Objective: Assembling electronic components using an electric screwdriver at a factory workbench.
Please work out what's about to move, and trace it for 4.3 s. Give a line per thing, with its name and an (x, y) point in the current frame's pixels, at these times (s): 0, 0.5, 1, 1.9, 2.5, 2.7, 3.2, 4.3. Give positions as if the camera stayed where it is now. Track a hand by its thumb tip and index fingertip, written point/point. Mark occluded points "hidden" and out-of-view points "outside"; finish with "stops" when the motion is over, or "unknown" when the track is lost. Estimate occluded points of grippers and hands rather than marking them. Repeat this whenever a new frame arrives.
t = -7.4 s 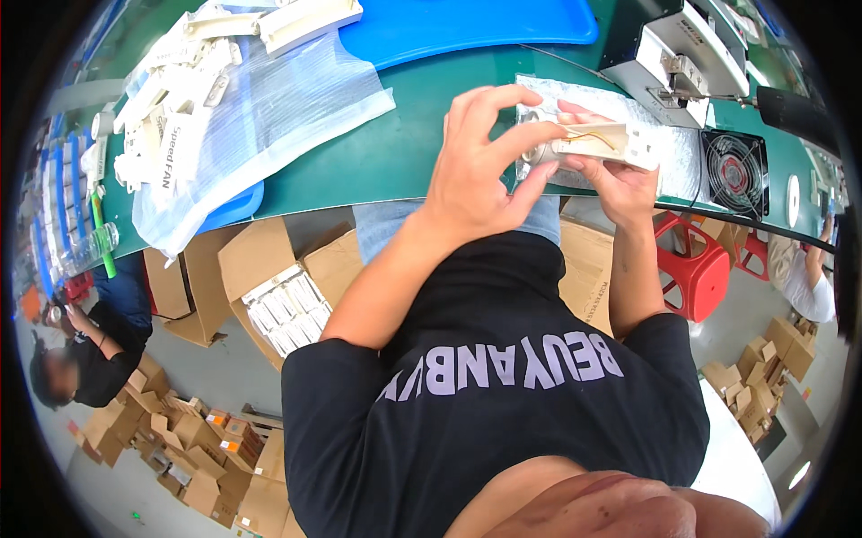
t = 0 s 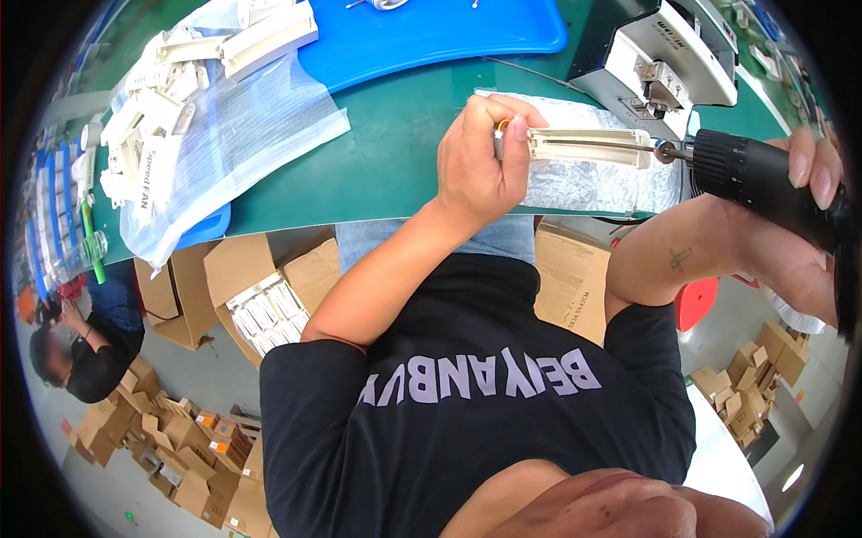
white round fan head: (509, 140) (505, 135) outside hidden hidden hidden hidden hidden
white plastic fan handle: (590, 147) (586, 146) outside hidden hidden hidden hidden hidden
black electric screwdriver: hidden (745, 188) (797, 204) (803, 128) stops
white round fan head: hidden hidden (257, 8) (109, 56) (283, 104) (322, 102) (389, 105) (431, 98)
white plastic fan handle: (269, 44) (269, 44) (269, 44) (283, 42) (493, 78) (518, 99) (531, 108) (579, 132)
left hand: (525, 120)/(514, 124) (518, 117)/(511, 118) outside (125, 64)/(116, 30) (343, 115)/(260, 63) (370, 116)/(305, 54) (412, 122)/(381, 57) (460, 134)/(414, 49)

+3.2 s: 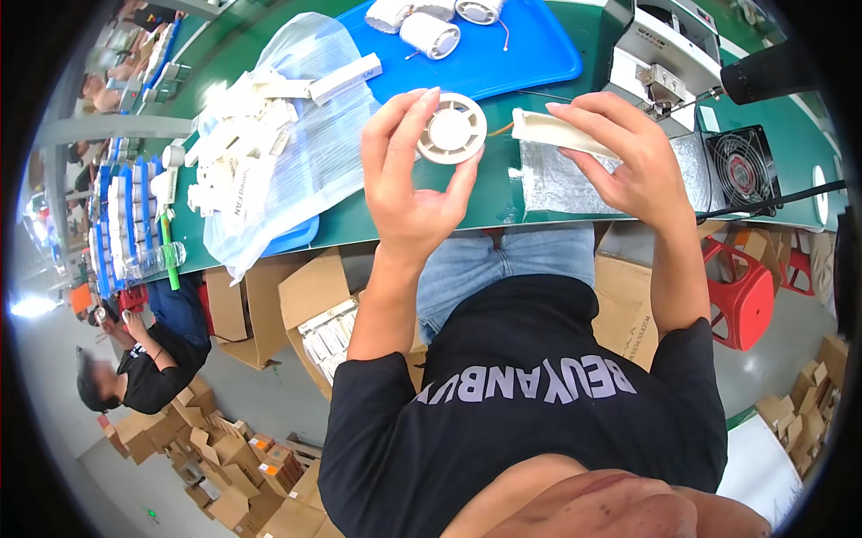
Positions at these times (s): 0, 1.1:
white round fan head: (450, 128) (480, 125)
white plastic fan handle: (566, 133) (608, 147)
left hand: (469, 147)/(441, 95) (508, 155)/(464, 90)
right hand: (575, 152)/(559, 112) (615, 165)/(606, 125)

